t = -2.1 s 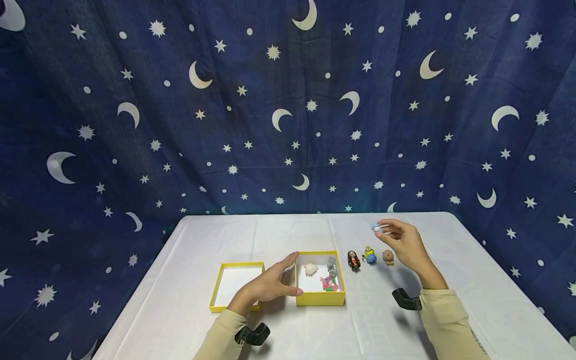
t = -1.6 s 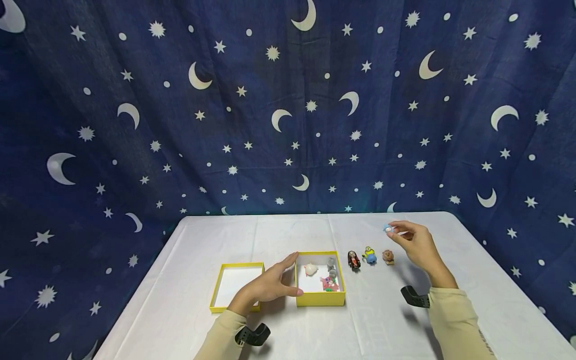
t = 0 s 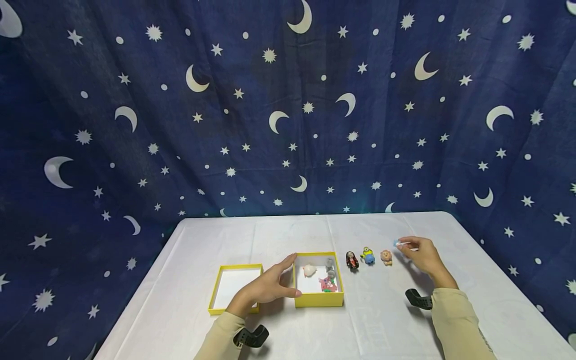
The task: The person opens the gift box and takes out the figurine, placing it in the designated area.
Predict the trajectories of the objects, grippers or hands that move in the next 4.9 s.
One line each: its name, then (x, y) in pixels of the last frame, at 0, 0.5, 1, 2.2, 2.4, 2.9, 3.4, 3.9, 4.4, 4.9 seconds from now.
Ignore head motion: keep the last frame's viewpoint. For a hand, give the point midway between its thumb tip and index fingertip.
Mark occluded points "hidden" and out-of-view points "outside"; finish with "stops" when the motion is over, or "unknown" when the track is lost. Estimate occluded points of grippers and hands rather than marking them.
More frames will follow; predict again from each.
small light blue figurine: (398, 244) (399, 251) (399, 254) stops
right hand: (403, 245) (406, 253) (406, 256) (407, 257) (407, 255) (409, 249) (404, 243) (392, 241) (382, 240) (374, 240)

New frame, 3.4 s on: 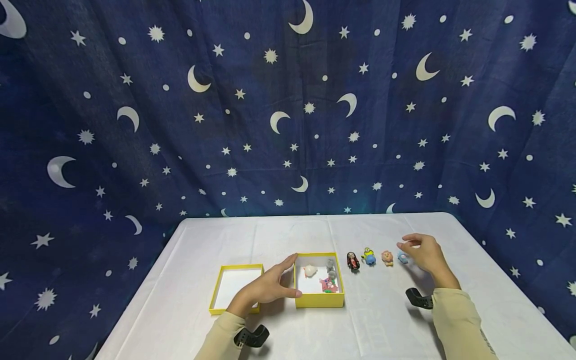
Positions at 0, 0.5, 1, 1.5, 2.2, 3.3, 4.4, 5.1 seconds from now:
right hand: (405, 244) (393, 242) (383, 240) (375, 240) (360, 244) (335, 263) (327, 282) (329, 287)

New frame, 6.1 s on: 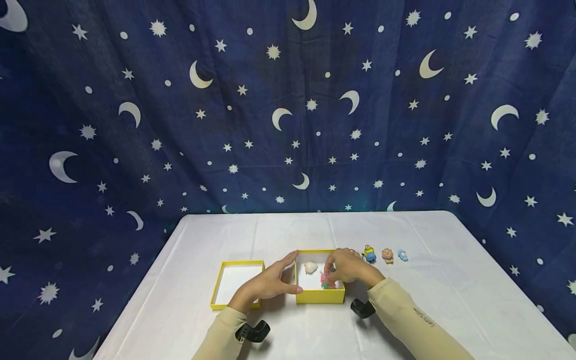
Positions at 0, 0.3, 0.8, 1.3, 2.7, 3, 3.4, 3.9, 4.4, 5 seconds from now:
pink and green figurine: (328, 281) (327, 271) (329, 253) (339, 248) (357, 264) (356, 270) (357, 276) stops
right hand: (329, 282) (328, 272) (329, 254) (338, 249) (358, 267) (359, 272) (359, 277) stops

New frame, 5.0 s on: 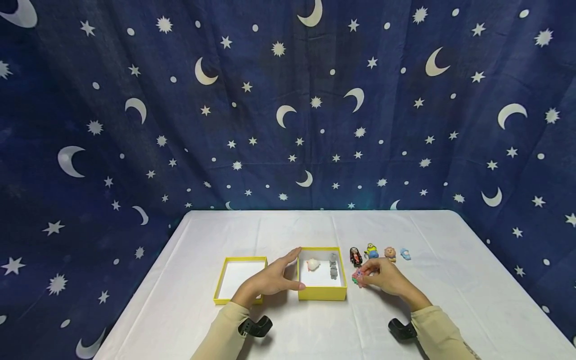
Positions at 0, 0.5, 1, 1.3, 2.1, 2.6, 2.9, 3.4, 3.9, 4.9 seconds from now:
right hand: (361, 280) (361, 278) (365, 269) (365, 262) (349, 254) (337, 254) (330, 256) (323, 257) (318, 262) (317, 269)

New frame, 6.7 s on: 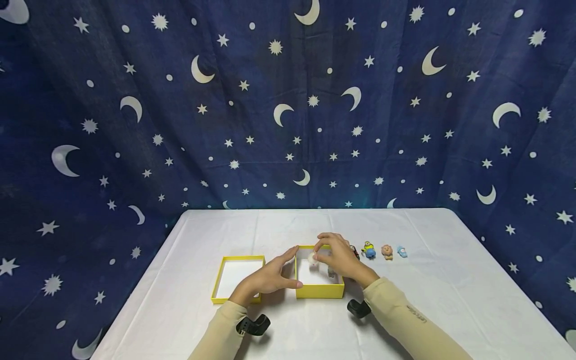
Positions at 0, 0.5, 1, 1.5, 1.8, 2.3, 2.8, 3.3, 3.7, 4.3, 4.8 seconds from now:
small round white figurine: (314, 257) (319, 246) (324, 244) (330, 244) (333, 245) (343, 244) (352, 242) (360, 246) (367, 250) (370, 259) (374, 268)
right hand: (315, 257) (322, 244) (326, 242) (331, 241) (334, 245) (342, 245) (349, 244) (360, 247) (366, 251) (369, 261) (374, 270)

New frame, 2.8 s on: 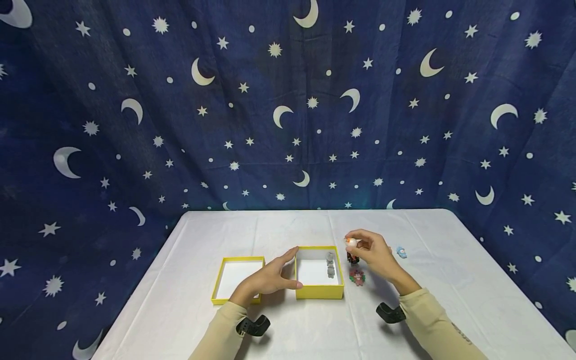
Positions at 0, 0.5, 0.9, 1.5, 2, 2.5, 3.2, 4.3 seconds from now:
small round white figurine: (351, 243) (359, 247) (366, 251) (369, 260) (374, 268) (377, 272) stops
right hand: (348, 244) (360, 248) (366, 252) (369, 261) (374, 270) (378, 273) stops

